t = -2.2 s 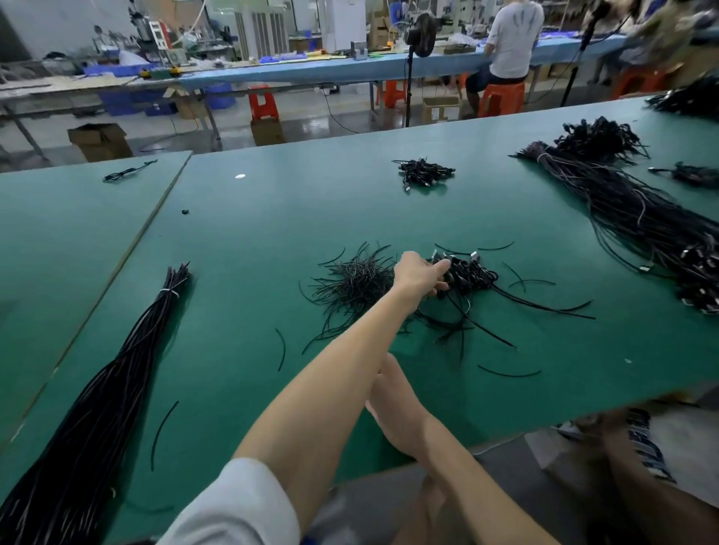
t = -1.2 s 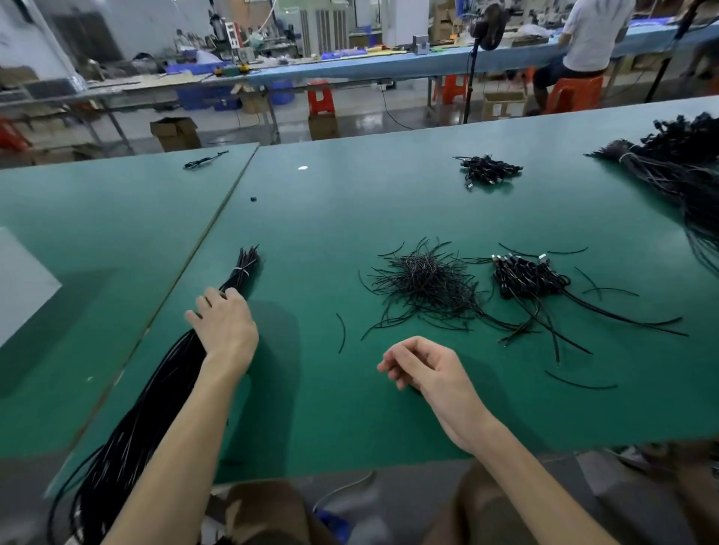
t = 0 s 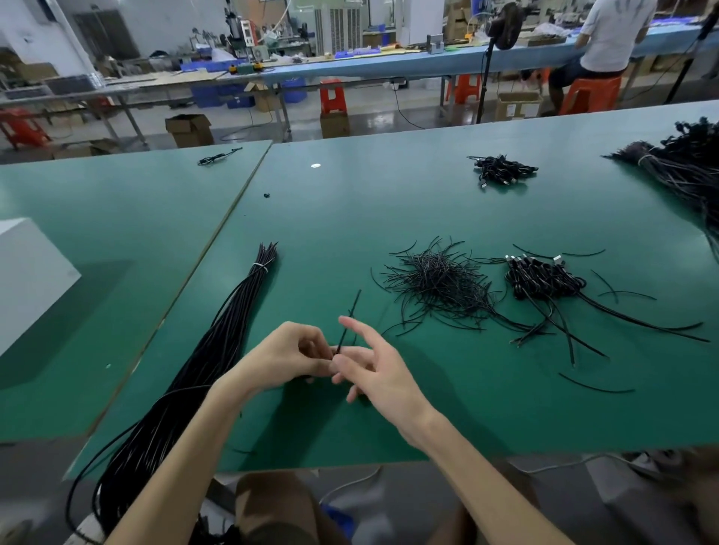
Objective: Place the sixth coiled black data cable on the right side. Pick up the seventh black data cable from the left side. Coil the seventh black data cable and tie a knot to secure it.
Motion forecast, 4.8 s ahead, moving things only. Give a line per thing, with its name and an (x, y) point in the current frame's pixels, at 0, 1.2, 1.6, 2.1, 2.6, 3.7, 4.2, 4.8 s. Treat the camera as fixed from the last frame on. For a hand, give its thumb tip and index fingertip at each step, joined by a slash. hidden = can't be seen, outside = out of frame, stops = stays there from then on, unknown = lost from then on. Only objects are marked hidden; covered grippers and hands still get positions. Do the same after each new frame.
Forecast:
black USB data cable: (213, 385) (299, 355) (301, 329) (300, 310) (328, 325) (385, 321) (400, 332) (394, 358)
left hand: (337, 369)/(327, 366) (297, 341)/(295, 379) (318, 311)/(310, 341) (304, 279)/(311, 297) (343, 297)/(354, 319) (356, 375)/(373, 390) (346, 281)/(362, 289) (348, 291)/(342, 314)
right hand: (336, 357)/(338, 327) (474, 271)/(470, 262) (398, 314)/(409, 269) (337, 362)/(326, 346) (297, 371)/(306, 372) (395, 305)/(390, 301) (412, 327)/(420, 287) (410, 329)/(392, 324)

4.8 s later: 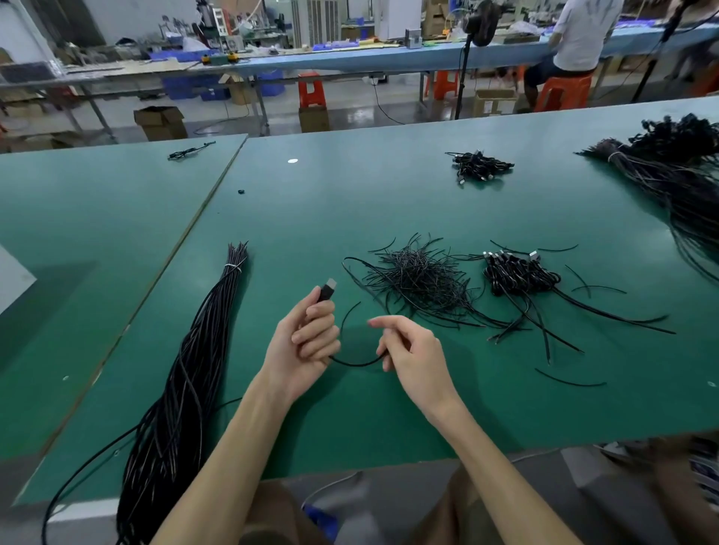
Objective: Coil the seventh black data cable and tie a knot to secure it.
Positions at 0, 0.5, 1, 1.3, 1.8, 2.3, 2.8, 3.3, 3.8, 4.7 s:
black USB data cable: (373, 360) (359, 342) (348, 352) (350, 341) (370, 338) (350, 314) (342, 331) (355, 338) (340, 323) (334, 338)
left hand: (324, 292)/(318, 316) (288, 284)/(300, 295) (277, 289)/(300, 276) (276, 284)/(304, 279) (381, 348)/(380, 358) (351, 311)/(354, 299) (329, 291)/(355, 300) (351, 342)/(343, 368) (346, 323)/(351, 326) (320, 342)/(311, 357)
right hand: (390, 329)/(371, 324) (367, 343)/(365, 341) (359, 351)/(363, 355) (365, 338)/(366, 345) (384, 336)/(373, 340) (370, 335)/(362, 329) (355, 349)/(350, 348) (358, 352)/(356, 341) (364, 343)/(359, 330) (360, 344)/(371, 356)

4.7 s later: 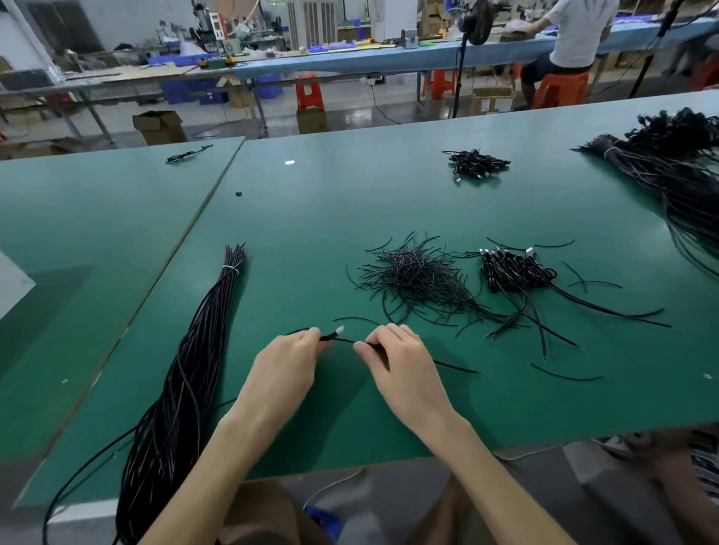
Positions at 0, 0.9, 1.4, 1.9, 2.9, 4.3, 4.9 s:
black USB data cable: (331, 337) (313, 330) (302, 321) (352, 326) (364, 325) (349, 336) (347, 339)
left hand: (317, 342)/(308, 357) (303, 295)/(314, 332) (284, 288)/(294, 322) (330, 301)/(350, 315) (351, 300)/(373, 329) (340, 327)/(345, 340) (341, 330)/(346, 345)
right hand: (357, 343)/(368, 354) (338, 356)/(358, 375) (345, 357)/(354, 367) (351, 348)/(364, 298) (359, 346)/(368, 308) (360, 352)/(363, 316) (359, 348)/(360, 350)

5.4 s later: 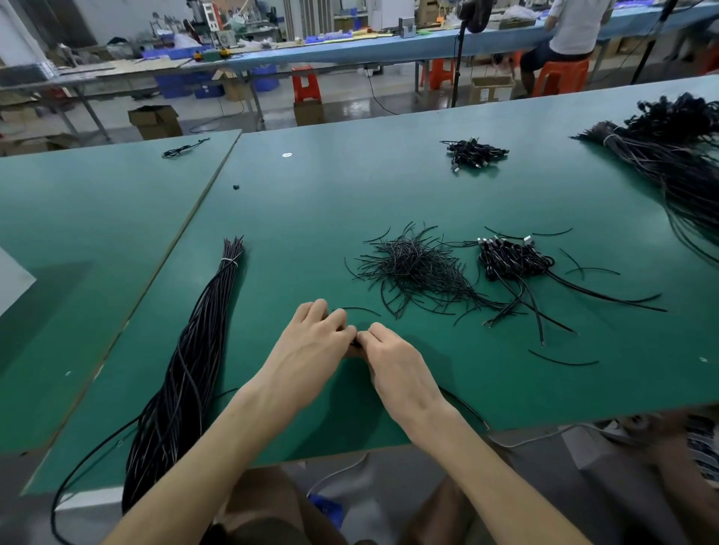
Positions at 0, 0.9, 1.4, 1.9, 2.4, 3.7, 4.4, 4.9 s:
black USB data cable: (354, 340) (351, 331) (362, 335) (369, 329) (367, 328) (359, 324) (339, 314) (313, 313)
black twist tie: hidden hidden hidden hidden hidden hidden (341, 329) (312, 321)
left hand: (339, 338)/(347, 338) (337, 331)/(334, 343) (352, 341)/(346, 354) (351, 329)/(351, 342) (356, 326)/(349, 341) (355, 317)/(359, 336) (332, 307)/(326, 333) (308, 307)/(304, 323)
right hand: (372, 348)/(357, 343) (388, 360)/(362, 307) (384, 347)/(367, 339) (365, 332)/(365, 315) (420, 297)/(430, 298) (370, 322)/(353, 314) (336, 340)/(338, 286) (333, 347)/(340, 314)

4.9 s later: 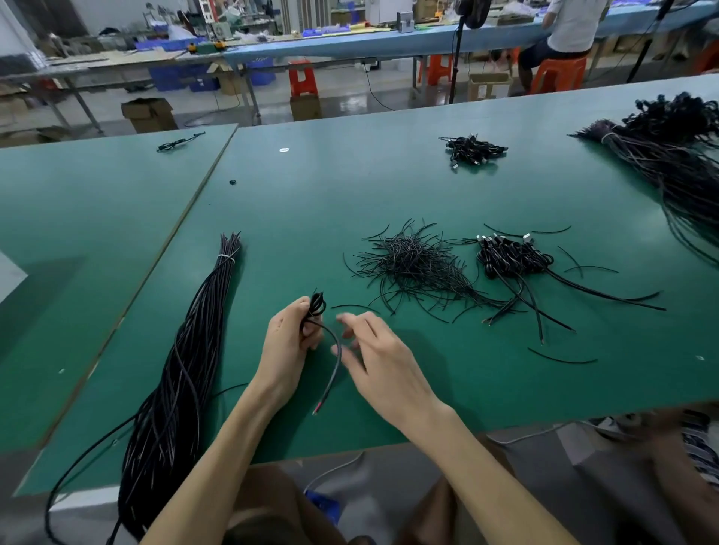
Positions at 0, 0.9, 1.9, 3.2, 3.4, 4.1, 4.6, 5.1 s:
black USB data cable: (312, 311) (352, 325) (353, 325) (365, 314) (365, 318) (356, 319) (348, 319) (355, 320)
black twist tie: (311, 319) (348, 324) (345, 329) (359, 323) stops
left hand: (308, 305)/(303, 321) (343, 322)/(363, 334) (341, 319)/(333, 339) (358, 326)/(362, 310) (351, 322)/(366, 316) (343, 318)/(359, 323) (337, 317)/(350, 318) (340, 319)/(350, 323)
right hand: (333, 346)/(339, 312) (362, 316)/(344, 307) (353, 339)/(352, 333) (365, 326)/(365, 328) (358, 331)/(367, 333) (358, 337)/(363, 333) (359, 328)/(364, 336) (363, 333)/(368, 339)

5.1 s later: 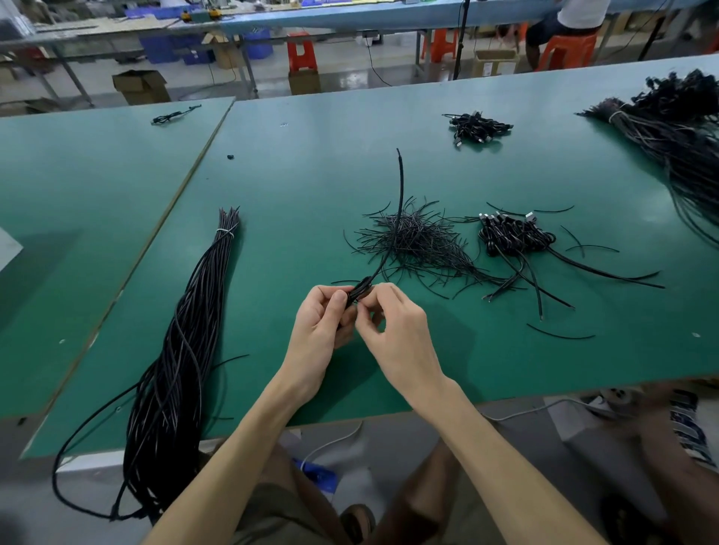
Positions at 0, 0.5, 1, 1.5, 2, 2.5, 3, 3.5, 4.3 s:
black USB data cable: (355, 294) (350, 294) (348, 293) (359, 297) (349, 309) (351, 304) (370, 291) (373, 284) (368, 293)
black twist tie: (357, 301) (356, 300) (354, 296) (361, 303) (357, 312) (355, 311) (367, 296) (380, 290) (374, 292)
left hand: (340, 293)/(350, 297) (339, 295)/(352, 295) (337, 293)/(348, 296) (344, 297)/(353, 300) (361, 322)/(354, 310) (348, 312)/(347, 305) (362, 274)/(357, 293) (365, 302)/(373, 276) (383, 292)/(384, 318)
right hand: (363, 307)/(368, 312) (361, 309)/(361, 312) (362, 294)/(360, 294) (366, 302)/(369, 303) (364, 311)/(373, 314) (360, 314)/(364, 313) (373, 299)/(379, 304) (386, 295)/(390, 299) (385, 291)/(389, 299)

